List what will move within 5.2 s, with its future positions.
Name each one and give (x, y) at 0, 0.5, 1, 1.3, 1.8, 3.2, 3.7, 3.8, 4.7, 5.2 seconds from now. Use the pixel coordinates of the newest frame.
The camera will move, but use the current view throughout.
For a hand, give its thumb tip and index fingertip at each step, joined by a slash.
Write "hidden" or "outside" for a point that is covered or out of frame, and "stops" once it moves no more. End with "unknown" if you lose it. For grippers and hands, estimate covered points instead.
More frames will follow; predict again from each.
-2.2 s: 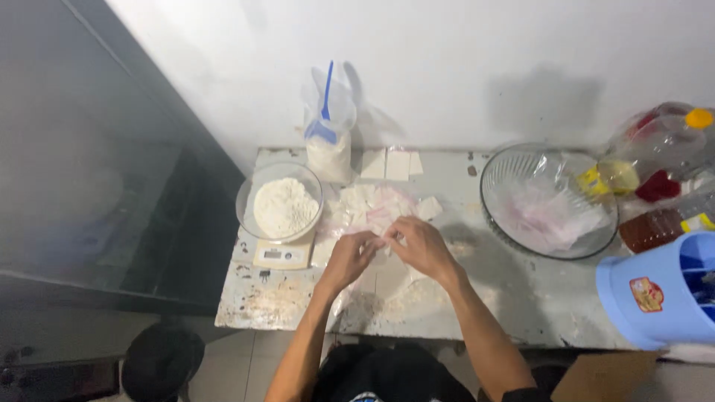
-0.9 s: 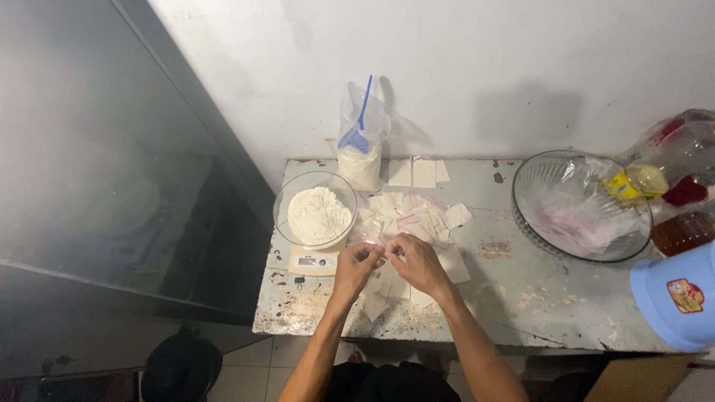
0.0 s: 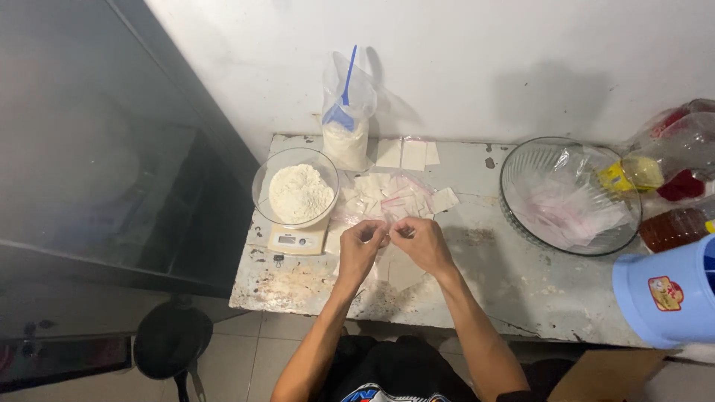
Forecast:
small clear zip bag of flour: (388, 237) (404, 237) (396, 230) (386, 226) (384, 218) (346, 208) (277, 187) (277, 183) stops
left hand: (388, 227)/(388, 226) (402, 224)/(403, 221) (396, 226)/(395, 226) (383, 222)/(380, 230) (394, 232)/(377, 193) (330, 209)/(342, 218) (245, 178)/(282, 162) (232, 179)/(269, 162) (224, 162)/(283, 161) (225, 164)/(280, 160)
right hand: (391, 233)/(392, 230) (404, 231)/(406, 228) (401, 226)/(400, 220) (392, 224)/(390, 219) (391, 214)/(393, 212) (353, 191)/(356, 186) (298, 193)/(294, 185) (296, 192)/(291, 185) (295, 196)/(296, 195) (290, 201)/(288, 190)

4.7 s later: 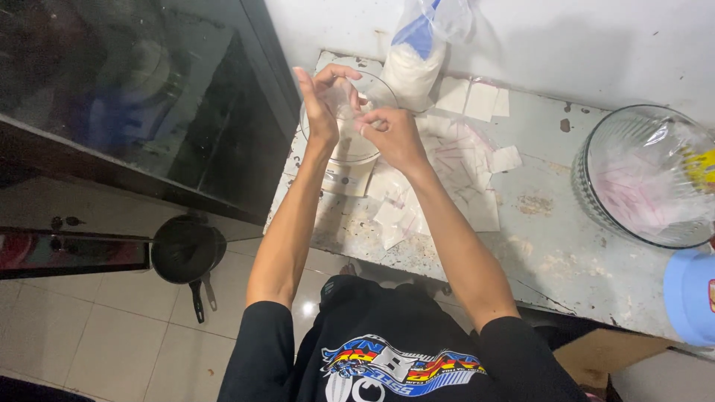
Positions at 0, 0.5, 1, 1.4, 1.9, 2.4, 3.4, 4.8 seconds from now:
small clear zip bag of flour: (341, 104) (344, 106) (345, 112) (355, 115) (409, 113) (532, 161) (690, 173) hidden
left hand: (296, 70)/(359, 81) (297, 73)/(356, 79) (282, 78)/(347, 79) (287, 78)/(353, 83) (403, 102)/(399, 90) (544, 145)/(540, 136) (553, 172)/(544, 168) (424, 196)/(423, 192)
right hand: (359, 126)/(358, 126) (353, 131)/(349, 119) (350, 132)/(351, 109) (367, 127)/(360, 102) (424, 120)/(423, 115) (538, 169)/(534, 162) (693, 187)/(705, 192) (443, 178)/(445, 176)

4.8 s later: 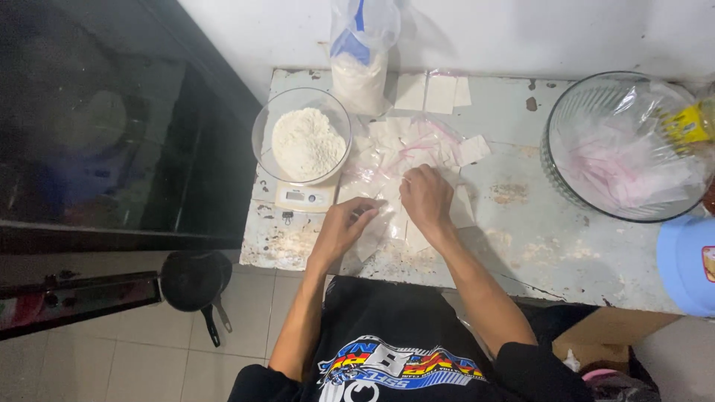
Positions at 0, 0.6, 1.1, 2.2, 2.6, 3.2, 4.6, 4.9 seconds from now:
small clear zip bag of flour: (390, 212) (417, 204) (447, 222) (389, 205) (394, 192) (408, 193) (386, 183) (341, 151)
left hand: (379, 210)/(380, 205) (412, 204)/(405, 199) (440, 219)/(436, 220) (382, 193)/(387, 191) (392, 188)/(388, 193) (417, 198)/(407, 165) (375, 188)/(373, 174) (345, 191)/(342, 182)
right hand: (406, 184)/(408, 181) (430, 204)/(421, 200) (459, 224)/(451, 216) (395, 199)/(389, 195) (399, 191)/(399, 186) (414, 185)/(413, 180) (405, 179)/(404, 175) (355, 153)/(359, 146)

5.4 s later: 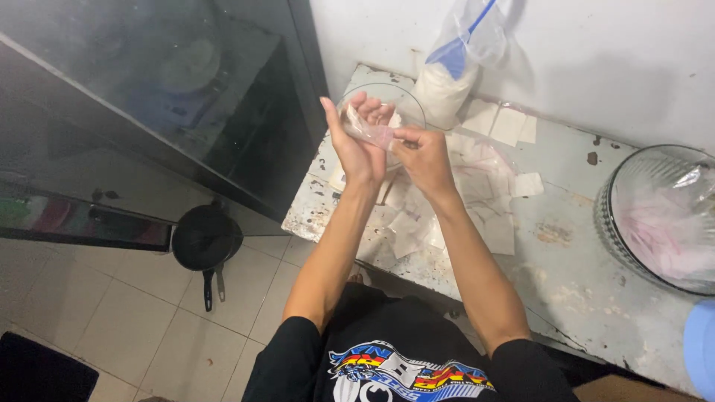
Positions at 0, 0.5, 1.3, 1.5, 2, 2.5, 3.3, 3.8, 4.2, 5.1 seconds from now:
small clear zip bag of flour: (369, 128) (385, 125) (393, 129) (394, 127) (394, 128) (376, 119) (378, 125) (377, 125) (376, 126) (390, 145)
left hand: (321, 103)/(363, 96) (346, 86)/(393, 97) (374, 93)/(416, 100) (364, 98)/(408, 100) (370, 101)/(412, 127) (335, 102)/(397, 108) (339, 104)/(399, 112) (338, 105)/(394, 113) stops
right hand: (386, 142)/(385, 132) (407, 137)/(402, 130) (407, 129)/(401, 133) (413, 123)/(405, 121) (410, 122)/(403, 120) (404, 141)/(428, 100) (397, 149)/(399, 159) (389, 142)/(398, 156) (390, 147)/(400, 161) (396, 150)/(402, 116)

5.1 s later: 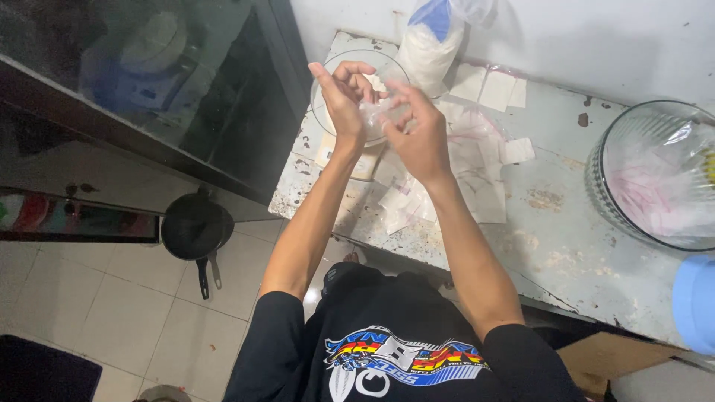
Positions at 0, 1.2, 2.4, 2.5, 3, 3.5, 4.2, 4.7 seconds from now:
small clear zip bag of flour: (374, 113) (383, 89) (559, 141) (650, 151) outside (688, 165) hidden hidden
left hand: (313, 67)/(375, 75) (369, 89)/(369, 85) (509, 149)/(507, 139) (525, 168)/(523, 157) (587, 191)/(580, 185) (572, 190)/(564, 186) (446, 192)/(445, 184) (414, 204)/(420, 191)
right hand: (381, 118)/(385, 80) (399, 85)/(402, 70) (593, 155)/(587, 150) (648, 172)/(643, 170) outside (693, 181)/(680, 191) (484, 200)/(486, 184) (449, 197)/(471, 180)

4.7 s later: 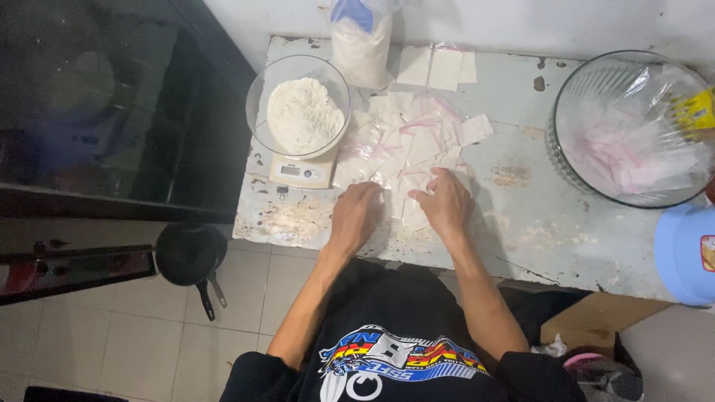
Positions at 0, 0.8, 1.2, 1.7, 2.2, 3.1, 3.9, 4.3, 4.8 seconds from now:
small clear zip bag of flour: hidden (478, 160) (613, 128) (675, 156) (617, 154) (444, 124) (464, 141) (465, 145) (450, 132)
left hand: (378, 208)/(382, 194) (482, 168)/(482, 155) (599, 123)/(600, 120) (659, 140)/(658, 133) (617, 135)/(612, 132) (435, 118)/(439, 115) (472, 119)/(467, 112) (464, 122)/(465, 114) (450, 120)/(445, 125)
right hand: (411, 195)/(432, 173) (471, 168)/(490, 151) (639, 143)/(671, 112) outside (677, 128)/(657, 131) (475, 119)/(466, 109) (474, 127)/(469, 123) (476, 132)/(475, 130) (454, 128)/(453, 120)

